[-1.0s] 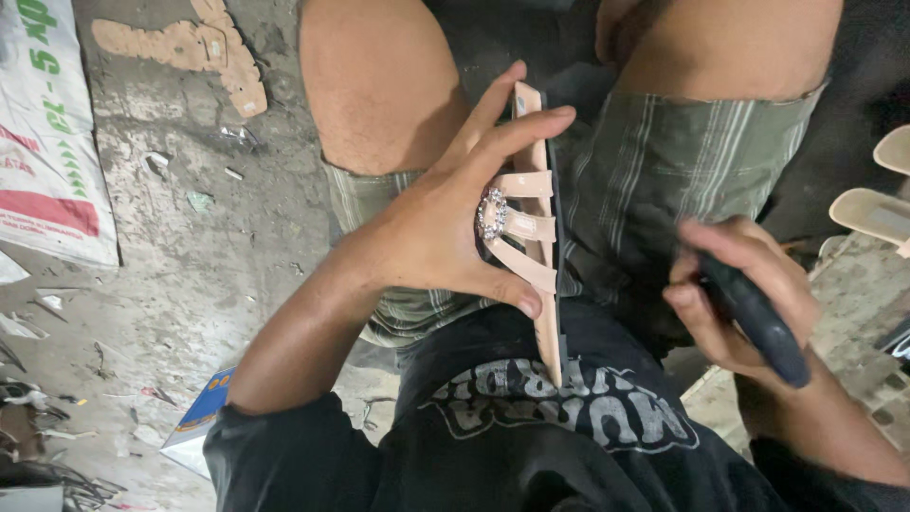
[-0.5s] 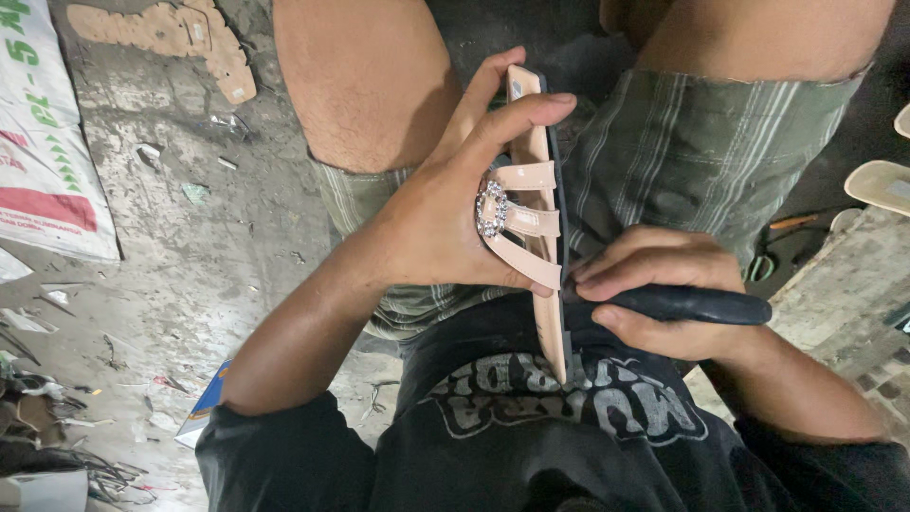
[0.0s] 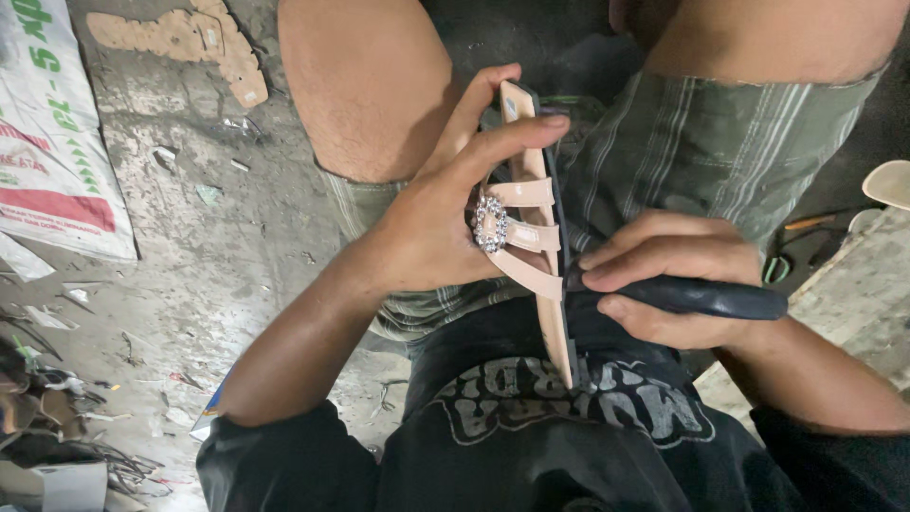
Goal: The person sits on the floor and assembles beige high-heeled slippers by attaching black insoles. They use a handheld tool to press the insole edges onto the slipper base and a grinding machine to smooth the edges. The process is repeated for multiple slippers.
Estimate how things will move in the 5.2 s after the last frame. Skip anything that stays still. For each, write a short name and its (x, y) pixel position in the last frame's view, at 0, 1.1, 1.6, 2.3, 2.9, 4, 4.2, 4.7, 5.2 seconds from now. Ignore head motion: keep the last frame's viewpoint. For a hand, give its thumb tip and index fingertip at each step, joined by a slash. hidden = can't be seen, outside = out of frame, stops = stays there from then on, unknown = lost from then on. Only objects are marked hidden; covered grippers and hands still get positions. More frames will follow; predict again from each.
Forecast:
beige strappy sandal with black sole: (539, 235) (553, 236) (576, 245) (598, 193) (600, 204) (576, 245) (565, 257) (555, 259) (550, 254)
black-handled hand tool: (682, 296) (707, 275) (750, 273) (764, 222) (776, 256) (729, 296) (708, 321) (689, 313) (695, 332)
left hand: (550, 270)/(552, 133) (543, 294)/(548, 83) (578, 285)/(575, 111) (597, 233)/(612, 110) (612, 230)/(627, 161) (589, 309)/(632, 199) (571, 324)/(610, 233) (572, 330)/(608, 258) (573, 356)/(609, 263)
right hand: (605, 298)/(597, 279) (623, 284)/(622, 258) (637, 284)/(632, 258) (661, 241)/(658, 213) (658, 257)/(660, 235) (641, 309)/(636, 294) (622, 323)/(624, 318) (616, 327)/(612, 314) (622, 355)/(616, 343)

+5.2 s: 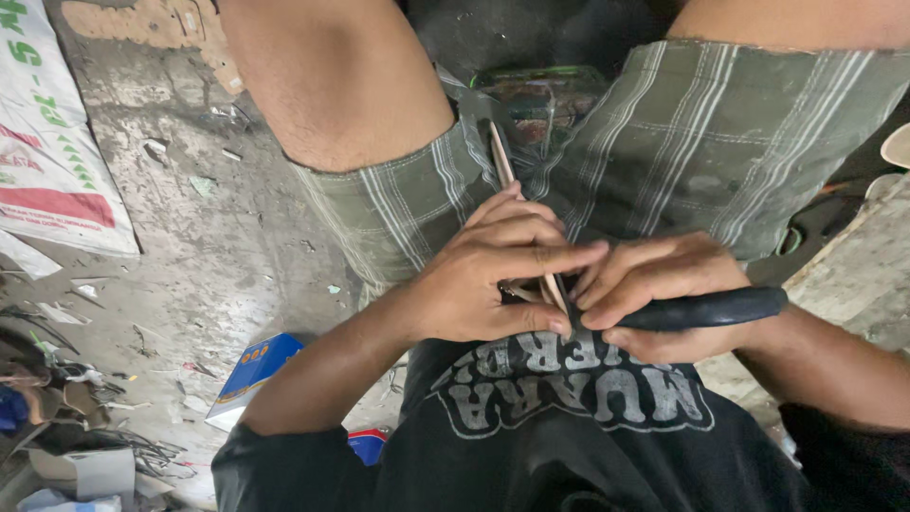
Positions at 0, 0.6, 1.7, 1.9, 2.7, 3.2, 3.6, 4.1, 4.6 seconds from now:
beige strappy sandal with black sole: (535, 235) (537, 237) (535, 221) (540, 219) (571, 223) (573, 243) (559, 245) (567, 238) (572, 233)
black-handled hand tool: (682, 310) (663, 294) (679, 331) (677, 324) (711, 324) (706, 346) (699, 322) (703, 303) (731, 281)
left hand: (561, 337)/(595, 241) (547, 318)/(538, 184) (546, 339)/(566, 170) (555, 347)/(579, 182) (560, 341)/(591, 183) (573, 338)/(601, 255) (555, 314)/(581, 231) (562, 304)/(576, 196) (555, 296)/(569, 181)
right hand: (610, 335)/(602, 323) (602, 326)/(591, 312) (606, 342)/(601, 324) (603, 340)/(597, 321) (635, 351)/(633, 332) (621, 367)/(622, 349) (604, 340)/(606, 318) (616, 322)/(615, 308) (629, 322)/(606, 290)

